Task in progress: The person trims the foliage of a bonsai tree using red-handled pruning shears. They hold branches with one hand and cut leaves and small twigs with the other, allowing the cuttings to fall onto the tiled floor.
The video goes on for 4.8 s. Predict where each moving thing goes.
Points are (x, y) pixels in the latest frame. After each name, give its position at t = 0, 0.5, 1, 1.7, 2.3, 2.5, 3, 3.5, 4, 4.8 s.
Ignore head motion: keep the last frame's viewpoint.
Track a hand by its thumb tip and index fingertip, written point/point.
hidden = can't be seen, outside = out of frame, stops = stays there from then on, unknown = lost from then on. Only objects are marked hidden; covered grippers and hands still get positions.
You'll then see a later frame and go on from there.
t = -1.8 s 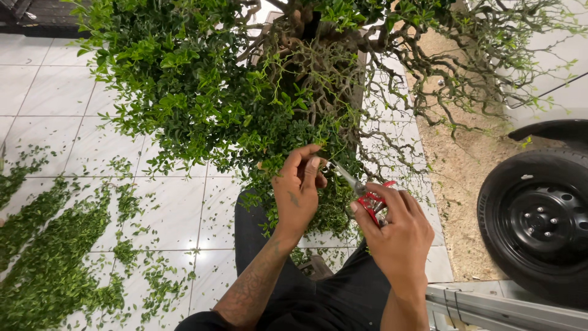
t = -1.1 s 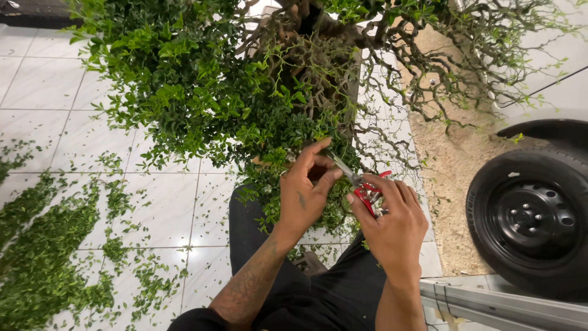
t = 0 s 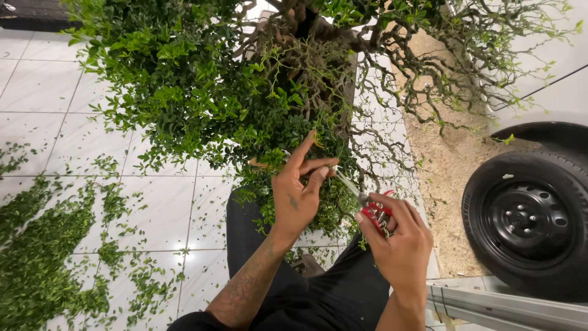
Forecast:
red-handled pruning shears: (367, 202) (366, 205) (368, 217) (380, 207) (385, 191) (379, 201) (380, 184) (379, 200) (379, 213) (377, 211)
left hand: (324, 167)/(312, 133) (327, 172)/(312, 140) (330, 174)/(327, 159) (334, 168)/(336, 156) (336, 175)/(337, 163) (337, 170)/(337, 162) (337, 162)/(337, 152) (345, 164)/(342, 152) (343, 170)/(341, 160) (350, 193)/(346, 166)
right hand: (359, 217)/(370, 198) (357, 210)/(365, 197) (364, 226)/(368, 214) (369, 214)/(381, 203) (376, 192)/(387, 183) (369, 203)/(380, 197) (379, 185)/(381, 179) (373, 201)/(381, 191) (374, 217)/(382, 205) (370, 218)/(382, 203)

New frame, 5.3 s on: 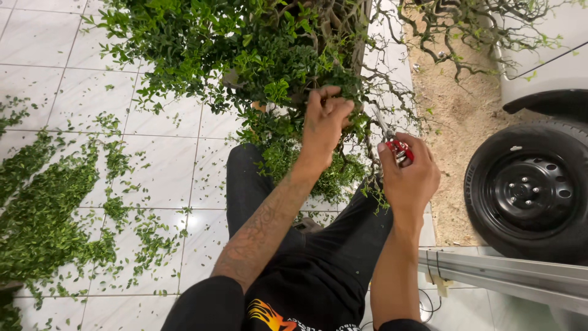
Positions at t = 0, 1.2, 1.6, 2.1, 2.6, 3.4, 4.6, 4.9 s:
red-handled pruning shears: (391, 143) (375, 128) (373, 125) (374, 126) (374, 127) (379, 136) (382, 130) (377, 127)
right hand: (384, 145)/(398, 137) (365, 134)/(382, 121) (364, 131)/(382, 116) (367, 132)/(381, 119) (365, 132)/(379, 121) (372, 141)/(384, 130) (373, 137)/(388, 124) (369, 133)/(386, 117)

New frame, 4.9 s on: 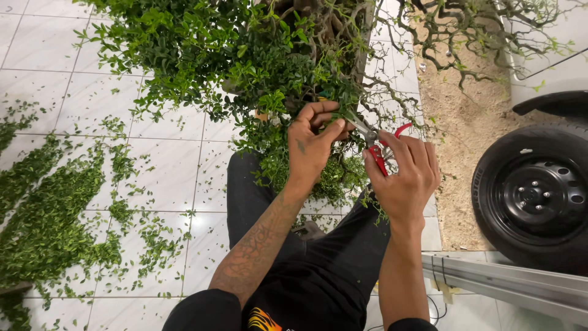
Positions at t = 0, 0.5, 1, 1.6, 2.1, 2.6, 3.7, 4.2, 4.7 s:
left hand: (342, 121)/(335, 106) (339, 119)/(332, 101) (339, 121)/(331, 101) (332, 123)/(317, 100) (337, 128)/(320, 102) (335, 125)/(325, 105) (342, 128)/(337, 109) stops
right hand: (365, 148)/(382, 132) (363, 145)/(379, 129) (367, 150)/(383, 137) (366, 152)/(379, 139) (365, 149)/(376, 137) (369, 150)/(384, 137) (370, 148)/(383, 135) (369, 142)/(378, 130) (370, 148)/(380, 144)

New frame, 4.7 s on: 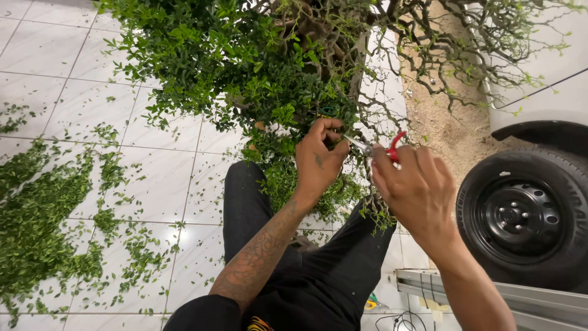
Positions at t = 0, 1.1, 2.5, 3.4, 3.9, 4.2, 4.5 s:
red-handled pruning shears: (374, 153) (398, 189) (376, 162) (390, 169) (386, 169) stops
left hand: (346, 140)/(340, 125) (355, 125)/(355, 119) (347, 124)/(345, 118) (341, 121)/(345, 121) (349, 123)/(348, 121) (349, 126)/(351, 127) (346, 125)/(349, 130)
right hand: (373, 159)/(382, 156) (389, 195)/(403, 182) (369, 168)/(383, 157) (379, 174)/(395, 163) stops

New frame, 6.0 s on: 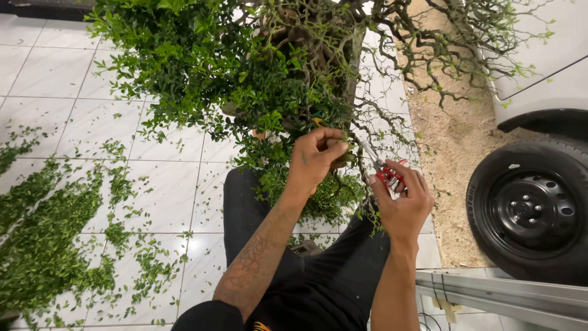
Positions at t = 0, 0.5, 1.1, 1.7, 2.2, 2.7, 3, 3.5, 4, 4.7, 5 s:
red-handled pruning shears: (382, 169) (371, 164) (376, 162) (369, 155) (376, 162) (380, 159) (377, 166) (371, 164) (375, 170) (370, 174) (398, 181)
left hand: (345, 143)/(341, 137) (337, 141)/(343, 136) (342, 145)/(341, 134) (345, 146)/(342, 135) (338, 149)/(333, 139) (334, 149)/(329, 133) (333, 149)/(328, 130) (334, 150)/(327, 128) (334, 152)/(328, 127) (335, 151)/(328, 127) (346, 144)/(337, 129)
right hand: (374, 175)/(388, 162) (361, 170)/(376, 155) (365, 168)/(381, 154) (363, 162)/(376, 152) (368, 170)/(382, 158) (373, 168)/(390, 157) (370, 173)/(383, 157) (364, 170)/(377, 153) (368, 177)/(380, 163) (364, 182)/(374, 169) (389, 185)/(404, 171)

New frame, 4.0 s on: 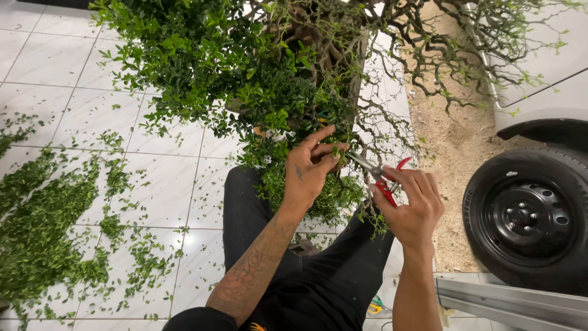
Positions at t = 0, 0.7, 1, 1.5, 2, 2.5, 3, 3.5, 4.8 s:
red-handled pruning shears: (379, 175) (374, 179) (401, 186) (388, 180) (396, 187) (388, 185) (396, 179) (357, 169) (366, 146)
left hand: (338, 155)/(333, 129) (338, 154)/(332, 130) (350, 148)/(341, 132) (354, 145)/(340, 127) (352, 144)/(339, 126) (352, 145)/(339, 127) (338, 129)/(342, 120) (331, 117)/(328, 115) (339, 120)/(324, 117)
right hand: (371, 182)/(384, 167) (367, 187)/(378, 173) (392, 190)/(407, 176) (379, 187)/(395, 172) (387, 192)/(403, 178) (379, 192)/(391, 178) (386, 185)/(402, 173) (344, 176)/(359, 164) (357, 154)/(371, 141)

